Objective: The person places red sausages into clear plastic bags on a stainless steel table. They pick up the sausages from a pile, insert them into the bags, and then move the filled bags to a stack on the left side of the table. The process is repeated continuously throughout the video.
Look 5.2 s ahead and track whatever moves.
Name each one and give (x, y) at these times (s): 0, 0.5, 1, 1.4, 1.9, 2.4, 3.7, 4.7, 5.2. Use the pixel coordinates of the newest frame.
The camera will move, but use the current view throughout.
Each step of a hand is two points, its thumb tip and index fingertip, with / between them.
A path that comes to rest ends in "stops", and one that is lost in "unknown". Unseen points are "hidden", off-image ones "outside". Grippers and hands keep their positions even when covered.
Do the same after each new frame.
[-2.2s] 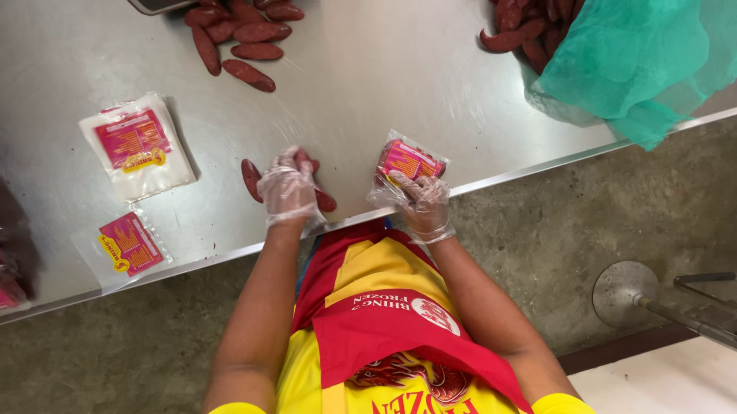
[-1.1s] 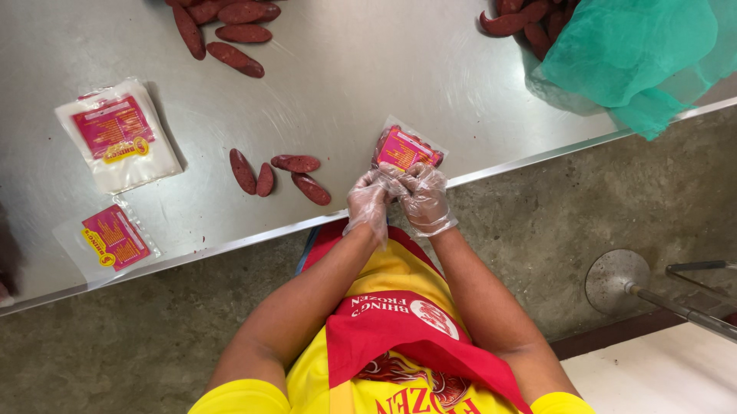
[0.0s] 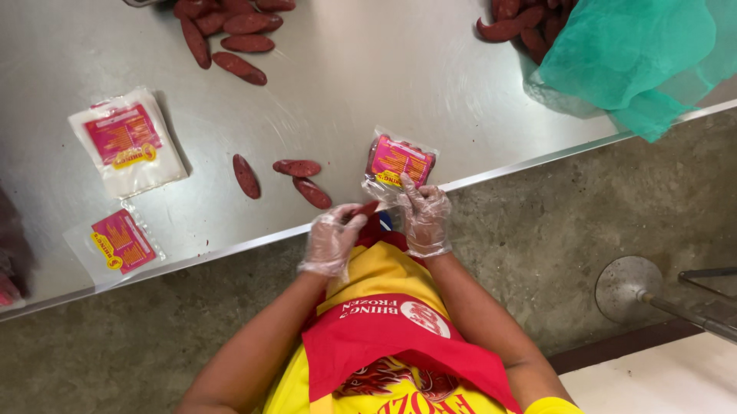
short red sausage slice: (365, 210) (397, 204) hidden hidden hidden hidden hidden hidden hidden
red sausage slice: (312, 192) (312, 192) (312, 192) (312, 192) (308, 195) (324, 211) hidden hidden hidden
left hand: (363, 214)/(359, 206) (396, 208)/(386, 207) (407, 194)/(405, 198) (410, 193)/(412, 181) (327, 201)/(292, 186) (311, 215)/(315, 213) (372, 200)/(379, 192) (402, 194)/(405, 191) (325, 191)/(319, 189)
right hand: (403, 197)/(403, 174) (408, 190)/(408, 170) (410, 195)/(410, 173) (410, 198)/(408, 190) (402, 198)/(406, 170) (405, 200)/(402, 173) (413, 195)/(409, 181) (407, 194)/(401, 178) (414, 196)/(412, 185)

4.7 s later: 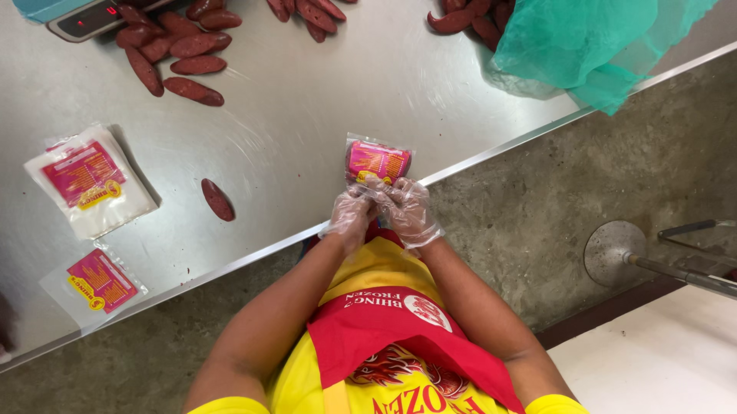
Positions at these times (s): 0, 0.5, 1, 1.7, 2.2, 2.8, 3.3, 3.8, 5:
filled clear sausage bag with pink label: (377, 164) (379, 168) (375, 171) (374, 169) (376, 172) (372, 180) (380, 184) (384, 193) (356, 245)
red sausage slice: (218, 199) (218, 199) (281, 202) hidden hidden hidden hidden hidden hidden
left hand: (375, 195)/(378, 190) (298, 199)/(292, 197) (275, 210)/(280, 203) (366, 204)/(363, 189) (354, 188)/(363, 177) (353, 211)/(359, 196) (352, 196)/(359, 181) (368, 194)/(364, 183) (335, 224)/(354, 223)
right hand: (377, 195)/(368, 179) (385, 195)/(382, 185) (364, 198)/(357, 180) (355, 204)/(346, 185) (360, 206)/(349, 193) (400, 207)/(386, 178) (408, 195)/(405, 169) (406, 175)/(385, 164) (347, 219)/(332, 219)

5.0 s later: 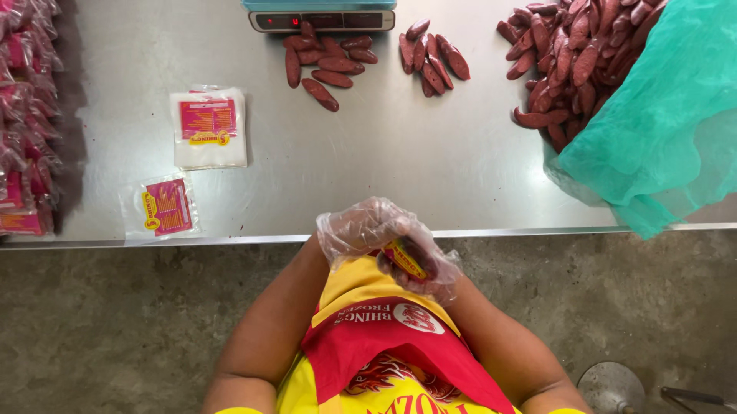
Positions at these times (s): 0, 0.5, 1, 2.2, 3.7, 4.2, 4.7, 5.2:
filled clear sausage bag with pink label: (405, 258) (368, 226) (366, 210) (395, 228) outside outside outside hidden
bunch of red sausage slices: (327, 63) (327, 63) (327, 63) (327, 63) (327, 63) (327, 63) (327, 63) (363, 39)
left hand: (403, 230)/(413, 237) (355, 192)/(381, 202) (355, 218)/(355, 216) (400, 226)/(396, 212) outside outside (325, 60)/(327, 47) (366, 54)/(355, 53)
right hand: (404, 234)/(385, 232) (385, 209)/(384, 206) (381, 217)/(383, 218) (396, 237)/(392, 204) (305, 185)/(312, 186) (303, 180)/(307, 180) (390, 135)/(394, 125) (395, 53)/(405, 44)

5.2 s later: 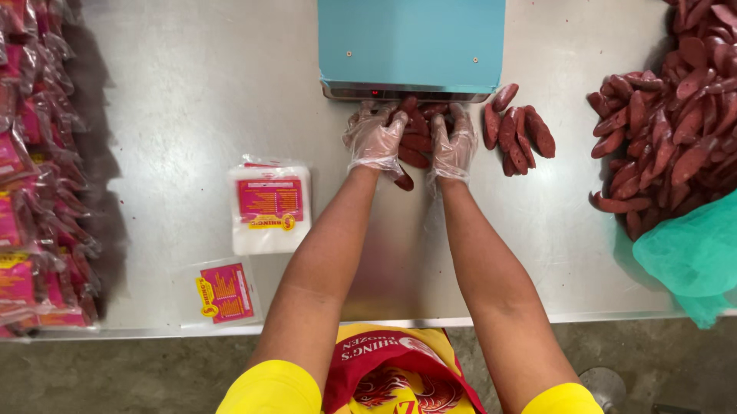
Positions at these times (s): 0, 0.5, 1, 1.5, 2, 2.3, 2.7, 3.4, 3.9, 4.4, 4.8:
clear plastic bag with pink label: (220, 293) (220, 293) (220, 293) (256, 296) (248, 291) (250, 262) (304, 251) (419, 258) (410, 231) (428, 242) (463, 256)
bunch of red sausage slices: (415, 138) (400, 196) (379, 284) (353, 262) stops
left hand: (406, 117)/(393, 107) (398, 170)/(395, 162) (316, 243)/(311, 238) (244, 295)/(234, 267) (248, 283)/(248, 273) (264, 253)/(260, 244) (304, 257)/(286, 238) (390, 255)/(394, 230) (393, 251)/(408, 220) (394, 236)/(405, 218) (326, 251)/(341, 244)
right hand: (440, 119)/(451, 105) (404, 168)/(401, 159) (399, 253)/(399, 240) (303, 311)/(302, 300) (294, 313)/(302, 305) (287, 294)/(294, 261) (342, 250)/(344, 250) (401, 254)/(403, 250) (444, 234)/(459, 237) (444, 262)/(440, 253) (474, 256)/(468, 251)

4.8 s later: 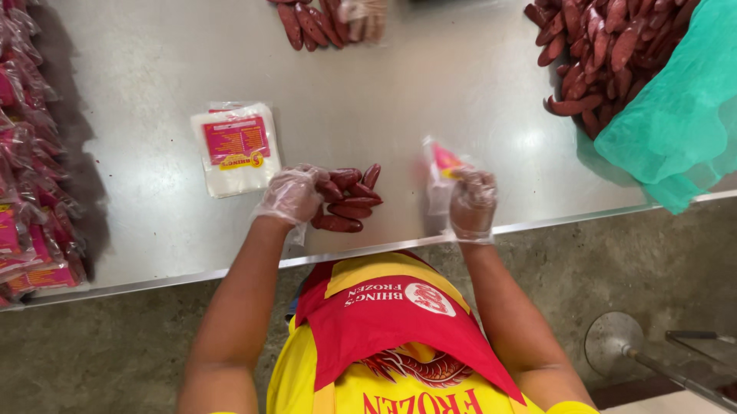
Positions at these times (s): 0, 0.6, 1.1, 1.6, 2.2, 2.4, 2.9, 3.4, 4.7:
clear plastic bag with pink label: (446, 173) (441, 187) (435, 186) (427, 186) (427, 189) (433, 192) (435, 190) (424, 194) (417, 196)
red sausage slice: (327, 187) (325, 171) (342, 217) (395, 220) hidden hidden hidden hidden hidden
red sausage slice: (339, 223) (339, 223) (339, 223) (339, 223) (339, 223) (339, 223) (339, 223) (339, 223) (383, 213)
left hand: (317, 195)/(331, 188) (330, 176)/(320, 166) (354, 189)/(365, 196) (385, 224)/(380, 224) (391, 219)/(383, 219) (402, 212)/(393, 211) (399, 207)/(405, 199) (382, 214)/(377, 202) (386, 223)/(374, 213)
right hand: (459, 181)/(452, 175) (426, 199)/(431, 192) (417, 195)/(421, 190) (413, 198)/(413, 188) (410, 212)/(404, 190) (408, 221)/(403, 197) (413, 211)/(406, 199) (418, 210)/(419, 190) (416, 208)/(414, 188)

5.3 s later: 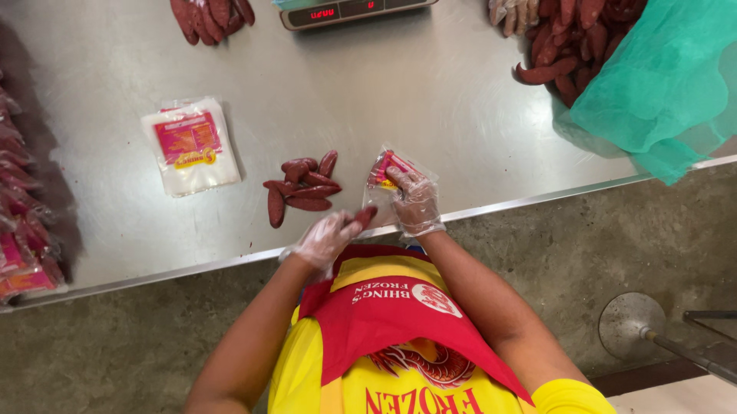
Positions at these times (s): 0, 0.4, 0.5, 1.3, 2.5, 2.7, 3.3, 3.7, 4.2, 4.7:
clear plastic bag with pink label: (394, 177) (396, 172) (396, 172) (402, 173) (399, 173) (399, 171) (397, 173) (401, 174) (409, 173) (408, 174)
red sausage slice: (363, 217) (376, 206) (376, 204) hidden hidden hidden hidden hidden hidden hidden
red sausage slice: (316, 192) (316, 192) (316, 192) (316, 192) (349, 182) (344, 178) (357, 174) stops
red sausage slice: (309, 204) (309, 204) (309, 204) (309, 204) (309, 204) (309, 204) (320, 201) (389, 210) hidden hidden
left hand: (359, 245)/(355, 221) (374, 219)/(373, 206) (375, 218)/(371, 207) (322, 192)/(313, 179) (341, 185)/(342, 164) (348, 200)/(338, 164) (322, 206)/(320, 202) (375, 217)/(372, 208) (401, 207)/(396, 207) (408, 199)/(413, 205)
right hand: (395, 191)/(389, 168) (396, 186)/(390, 163) (398, 187)/(389, 164) (403, 186)/(391, 167) (392, 186)/(395, 163) (394, 185)/(396, 163) (395, 186)/(397, 159) (412, 204)/(402, 177) (409, 215)/(400, 191) (404, 218)/(393, 196)

